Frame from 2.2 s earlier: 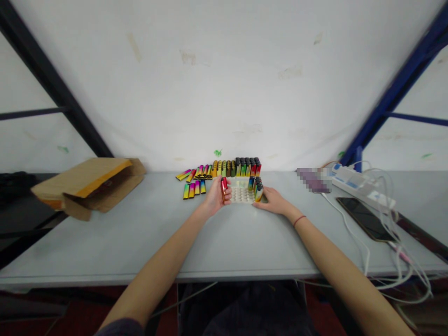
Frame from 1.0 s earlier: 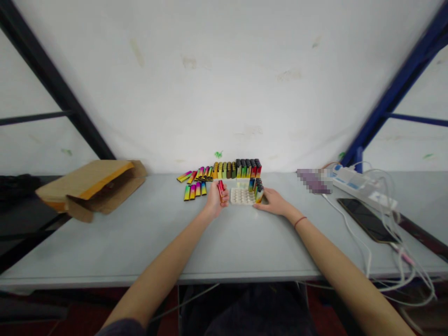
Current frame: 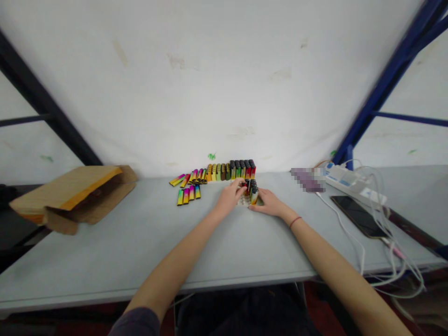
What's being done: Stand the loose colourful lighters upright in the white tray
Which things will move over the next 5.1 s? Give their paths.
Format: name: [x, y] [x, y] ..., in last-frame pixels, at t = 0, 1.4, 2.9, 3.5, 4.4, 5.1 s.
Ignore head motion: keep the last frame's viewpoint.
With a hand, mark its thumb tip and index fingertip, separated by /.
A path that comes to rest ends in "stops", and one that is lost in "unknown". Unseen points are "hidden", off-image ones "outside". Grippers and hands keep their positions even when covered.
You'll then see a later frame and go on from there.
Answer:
blue and yellow lighter: [197, 191] [216, 189] [221, 189] [239, 189] [245, 190] [247, 191]
left hand: [246, 189]/[247, 183] [213, 178]/[218, 183] [220, 180]/[223, 186] [240, 187]/[241, 185] [246, 189]/[249, 186] [227, 185]/[225, 186]

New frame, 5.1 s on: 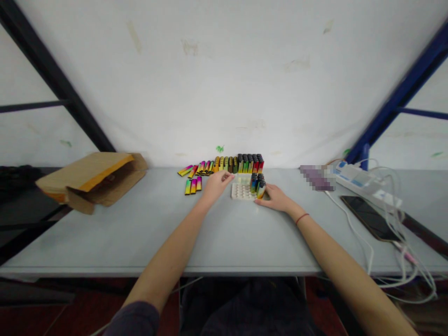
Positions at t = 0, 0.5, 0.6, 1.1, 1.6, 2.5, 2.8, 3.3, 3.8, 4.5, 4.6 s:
magenta and yellow lighter: [199, 184] [199, 181] [203, 181] [220, 177] [231, 184] [223, 183] [223, 183] [223, 182] [251, 188] stops
left hand: [234, 178]/[232, 178] [204, 179]/[199, 181] [207, 182]/[203, 182] [218, 172]/[222, 174] [229, 171]/[236, 179] [223, 171]/[222, 182] [221, 167]/[223, 182] [220, 168]/[225, 179] [254, 190]/[255, 185] [252, 189]/[255, 182] [238, 182]/[239, 175]

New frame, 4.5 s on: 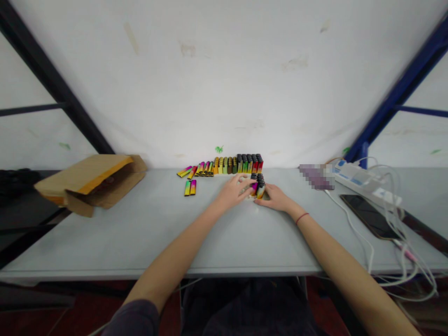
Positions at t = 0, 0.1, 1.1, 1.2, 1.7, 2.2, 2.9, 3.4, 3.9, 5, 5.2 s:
magenta and yellow lighter: [193, 188] [193, 188] [220, 176] [220, 177] [227, 182] [228, 185] [227, 180] [225, 180] [240, 182] [254, 189] [255, 190]
left hand: [252, 189]/[254, 182] [237, 182]/[239, 175] [225, 168]/[222, 172] [227, 168]/[223, 172] [226, 170]/[231, 174] [229, 173]/[232, 180] [227, 169]/[229, 175] [224, 168]/[225, 174] [243, 175]/[241, 174] [251, 190]/[255, 184] [254, 194]/[258, 185]

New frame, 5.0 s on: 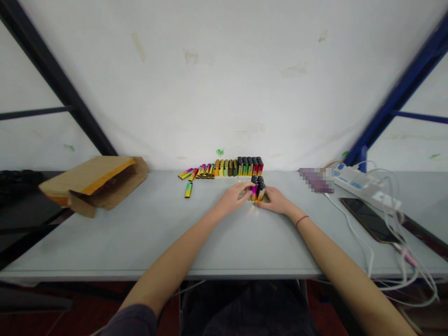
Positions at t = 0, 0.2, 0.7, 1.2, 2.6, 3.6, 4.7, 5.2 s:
green and yellow lighter: [188, 189] [188, 189] [188, 189] hidden [222, 184] [222, 183] [247, 183] [247, 183]

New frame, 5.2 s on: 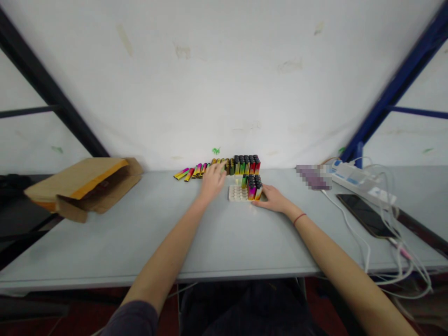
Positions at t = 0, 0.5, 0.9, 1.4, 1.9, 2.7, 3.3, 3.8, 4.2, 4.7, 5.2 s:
purple and yellow lighter: hidden hidden hidden [191, 176] [205, 186] [209, 184] [209, 184] [212, 183] [216, 189] [222, 182] [216, 182]
left hand: [223, 173]/[224, 163] [185, 178]/[189, 172] [188, 186]/[181, 180] [189, 185]/[191, 176] [206, 197]/[205, 185] [194, 184]/[190, 179] [193, 194]/[195, 184] [212, 190]/[214, 183] [217, 193]/[217, 191] [230, 179]/[225, 177] [221, 172]/[218, 176]

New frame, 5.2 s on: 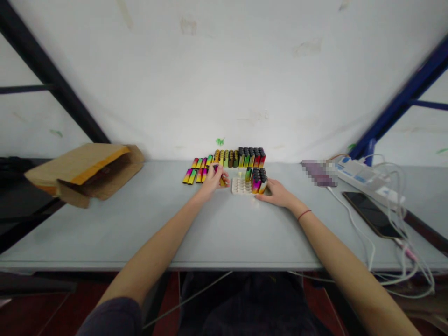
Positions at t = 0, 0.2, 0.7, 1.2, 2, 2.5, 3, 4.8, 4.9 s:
purple and yellow lighter: [218, 174] [218, 173] [216, 177] [218, 178] [220, 178] [244, 174] [248, 177] stops
left hand: [225, 164]/[222, 168] [223, 162]/[224, 169] [210, 161]/[218, 178] [214, 171]/[218, 181] [217, 165]/[223, 177] [246, 172]/[248, 169] [246, 176]/[251, 171] unknown

